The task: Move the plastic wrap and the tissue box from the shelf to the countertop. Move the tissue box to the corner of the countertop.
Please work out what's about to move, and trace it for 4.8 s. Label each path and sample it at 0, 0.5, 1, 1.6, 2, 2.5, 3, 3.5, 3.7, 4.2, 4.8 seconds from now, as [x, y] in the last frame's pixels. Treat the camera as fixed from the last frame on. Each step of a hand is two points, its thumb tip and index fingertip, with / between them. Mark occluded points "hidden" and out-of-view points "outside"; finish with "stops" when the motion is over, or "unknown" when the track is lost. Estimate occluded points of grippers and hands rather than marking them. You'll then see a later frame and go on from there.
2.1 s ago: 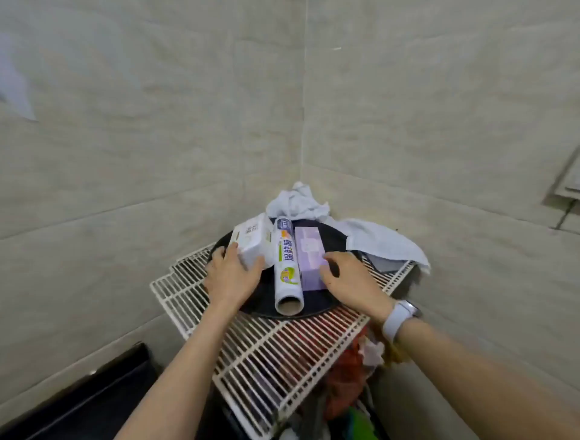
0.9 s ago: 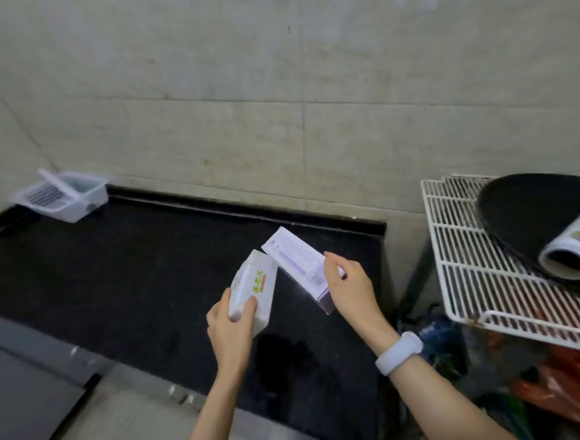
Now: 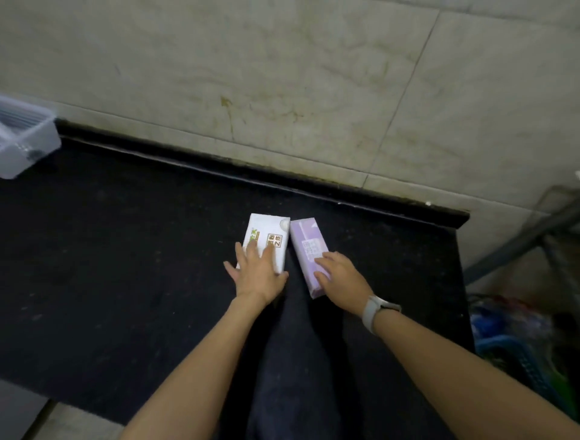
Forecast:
white tissue pack: [266, 243] [262, 244] [262, 244] [262, 244] [262, 244] [262, 244] [255, 279] outside outside outside outside
purple cardboard box: [311, 255] [315, 253] [315, 253] [315, 253] [315, 253] [315, 253] [308, 276] outside outside outside outside
printed plastic wrap packaging: outside outside outside [507, 197] [323, 213] [315, 195] [318, 202] [318, 202] hidden hidden hidden
thick plastic wrap roll: outside outside outside [505, 197] [323, 214] [315, 195] [318, 202] [318, 202] hidden hidden hidden
left hand: [284, 270]/[269, 240] outside/[579, 190] outside [423, 262]/[417, 246] [279, 254]/[272, 237] [286, 255]/[270, 227] [270, 281]/[239, 252] outside outside outside outside
right hand: [317, 270]/[317, 256] outside outside [548, 287]/[558, 205] [361, 246]/[352, 210] [341, 216]/[340, 192] [306, 303]/[314, 265] outside/[86, 410] outside outside outside

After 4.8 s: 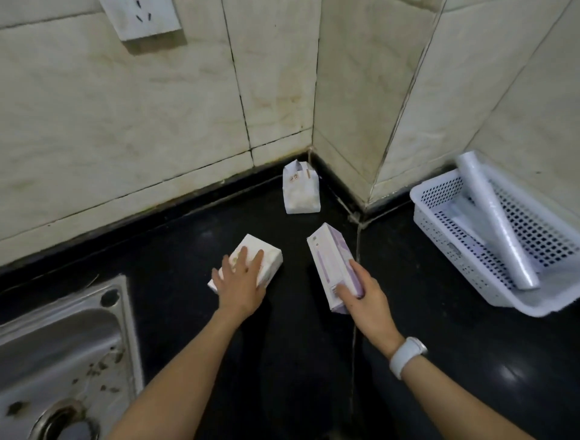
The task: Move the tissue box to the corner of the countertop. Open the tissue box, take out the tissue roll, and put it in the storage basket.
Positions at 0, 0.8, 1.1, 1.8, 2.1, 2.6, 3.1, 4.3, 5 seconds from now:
white tissue pack: [247, 266] [245, 200] stops
purple cardboard box: [334, 268] [343, 227] [431, 305] [548, 353] [535, 333] [527, 338] [503, 330] [489, 330] [412, 288]
small white roll of bags: hidden hidden hidden hidden hidden hidden [576, 365] [574, 359] [569, 332]
left hand: [263, 280]/[257, 248] [291, 211]/[286, 193] [422, 315]/[408, 262] [537, 394]/outside [533, 380]/outside [540, 376]/[551, 337] [507, 367]/[521, 323] [508, 369]/[515, 329] [427, 309]/[447, 268]
right hand: [337, 284]/[351, 256] [342, 250]/[359, 228] [464, 290]/[457, 295] outside outside/[572, 349] outside outside [534, 352]/[549, 342] outside

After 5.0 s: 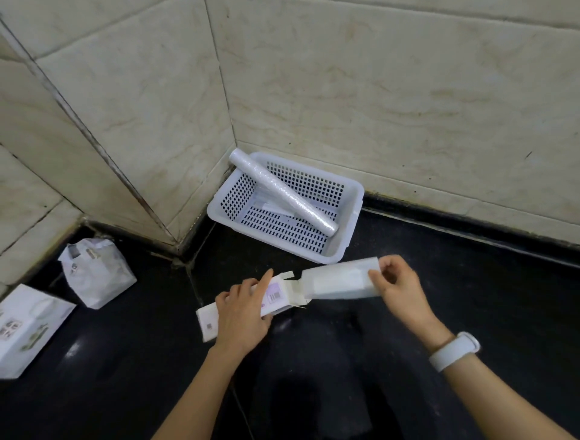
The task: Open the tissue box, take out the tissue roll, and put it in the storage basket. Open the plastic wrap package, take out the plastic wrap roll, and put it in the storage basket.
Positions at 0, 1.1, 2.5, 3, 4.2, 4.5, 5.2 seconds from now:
printed plastic wrap packaging: hidden hidden outside outside outside outside [237, 403]
thick plastic wrap roll: hidden hidden outside outside outside outside [310, 341]
small white roll of bags: [342, 279] [266, 225] stops
left hand: [273, 311]/[266, 266] [289, 294]/[279, 268] outside outside outside outside [245, 364]/[214, 342]
right hand: [368, 269]/[373, 269] [325, 231]/[315, 223] outside outside outside outside [306, 346]/[300, 317]

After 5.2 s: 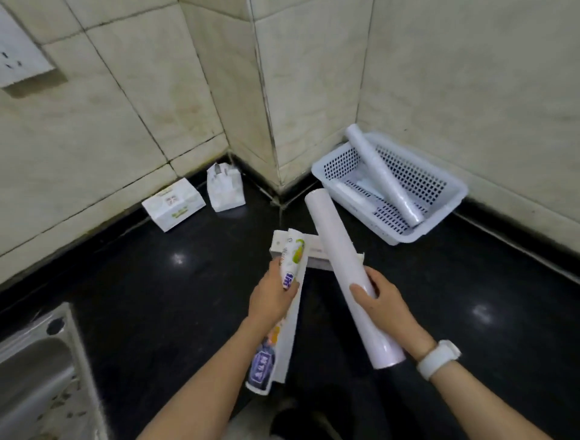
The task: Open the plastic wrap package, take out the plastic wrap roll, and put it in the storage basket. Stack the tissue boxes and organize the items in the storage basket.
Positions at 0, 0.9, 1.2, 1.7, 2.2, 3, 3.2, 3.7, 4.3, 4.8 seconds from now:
printed plastic wrap packaging: [279, 313] [346, 320] stops
thick plastic wrap roll: [353, 277] [365, 175] [378, 168] [374, 166] stops
small white roll of bags: [353, 197] [353, 197] [353, 197] [331, 177] hidden hidden hidden hidden [345, 191] [345, 191]
crumpled opened tissue pack: [226, 187] [226, 187] [226, 187] [226, 187] [223, 187] [180, 190] [181, 200] [179, 199] [171, 203] [171, 203]
left hand: [296, 280]/[280, 257] [345, 188]/[329, 167] [345, 189]/[330, 167] [295, 187]/[287, 170] [173, 222]/[155, 204] [132, 200]/[119, 196] [158, 208]/[137, 197] [150, 209]/[136, 201] [241, 203]/[235, 190] [336, 182]/[333, 171]
right hand: [349, 283]/[353, 263] [365, 188]/[374, 171] [380, 185]/[392, 170] [333, 174]/[331, 162] [216, 202]/[214, 187] [189, 183]/[187, 187] [182, 181]/[175, 182] [178, 191]/[175, 172] [285, 198]/[277, 195] [373, 190]/[367, 187]

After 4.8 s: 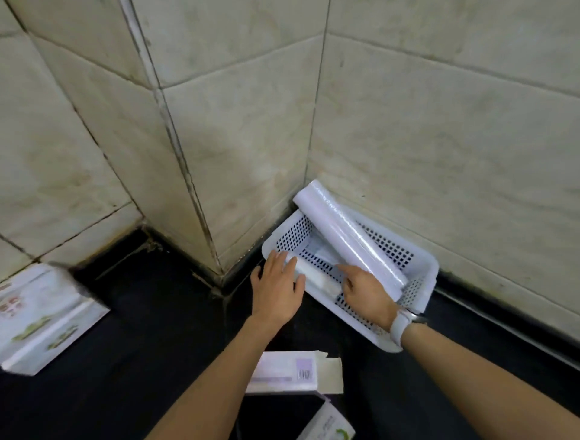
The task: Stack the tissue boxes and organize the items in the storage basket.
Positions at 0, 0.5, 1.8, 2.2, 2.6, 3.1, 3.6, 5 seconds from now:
thin shiny plastic wrap roll: [360, 231] [360, 231] [360, 231] [360, 231] [360, 231] [360, 231] [344, 228] [328, 240]
small white roll of bags: [316, 277] [316, 277] [316, 277] [326, 282] [301, 276] [322, 284] stops
left hand: [300, 272]/[293, 254] [296, 277]/[290, 260] [295, 269]/[292, 268] [285, 266]/[276, 250] [283, 269]/[276, 250] [305, 269]/[303, 271] stops
right hand: [346, 279]/[336, 271] [317, 283]/[315, 268] [321, 267]/[324, 266] [316, 277]/[318, 271] [304, 277]/[306, 266] [341, 265]/[326, 260] [357, 242]/[366, 244] [348, 269]/[351, 247]

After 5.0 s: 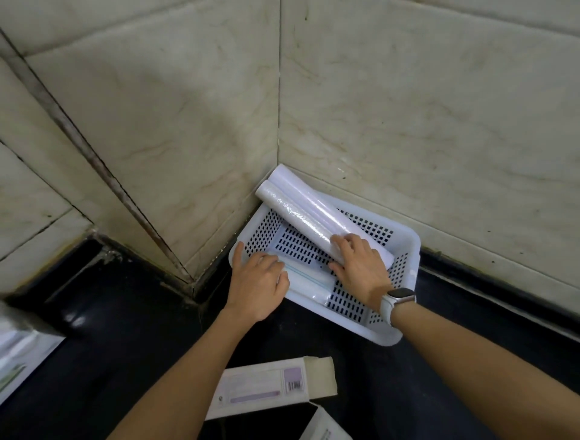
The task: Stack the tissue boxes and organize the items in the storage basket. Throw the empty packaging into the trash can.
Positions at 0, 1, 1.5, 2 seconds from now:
purple cardboard box: [263, 386] outside outside hidden
printed plastic wrap packaging: [324, 426] outside outside hidden
thin shiny plastic wrap roll: [310, 227] [326, 204] [326, 204] hidden
left hand: [281, 271]/[279, 270] outside outside unknown
right hand: [332, 262]/[334, 237] outside unknown

